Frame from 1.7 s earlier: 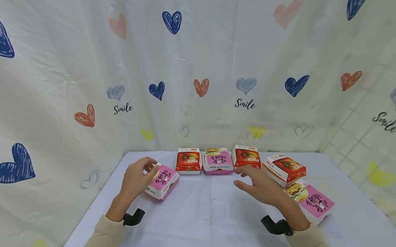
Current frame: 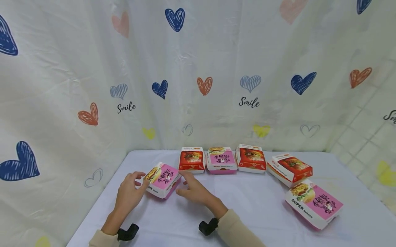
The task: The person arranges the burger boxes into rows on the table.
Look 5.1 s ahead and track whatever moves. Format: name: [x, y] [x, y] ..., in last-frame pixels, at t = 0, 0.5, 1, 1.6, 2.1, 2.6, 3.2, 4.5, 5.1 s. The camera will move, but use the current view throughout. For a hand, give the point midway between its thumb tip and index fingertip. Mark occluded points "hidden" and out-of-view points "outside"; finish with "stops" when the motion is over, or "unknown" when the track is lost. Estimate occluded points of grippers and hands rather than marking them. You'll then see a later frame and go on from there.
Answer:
pink burger box: [162, 180] [163, 180] [164, 184] [166, 191] [168, 193] [172, 194] [174, 194] [179, 195] [179, 195]
left hand: [151, 178] [152, 181] [153, 183] [157, 184] [162, 186] [167, 190] [170, 193] stops
right hand: [181, 181] [182, 181] [183, 181] [183, 185] [186, 184] [188, 184] [190, 182] [195, 182] [197, 183]

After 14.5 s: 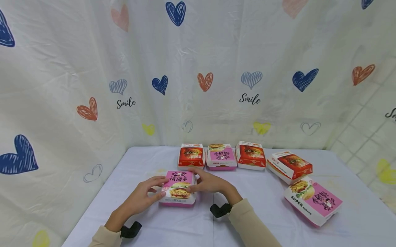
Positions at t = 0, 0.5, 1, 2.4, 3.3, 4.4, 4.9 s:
left hand: [173, 187] [172, 187] [172, 186] [178, 148] [182, 155] stops
right hand: [192, 180] [192, 180] [192, 180] [207, 157] [202, 155] [197, 162] [197, 163]

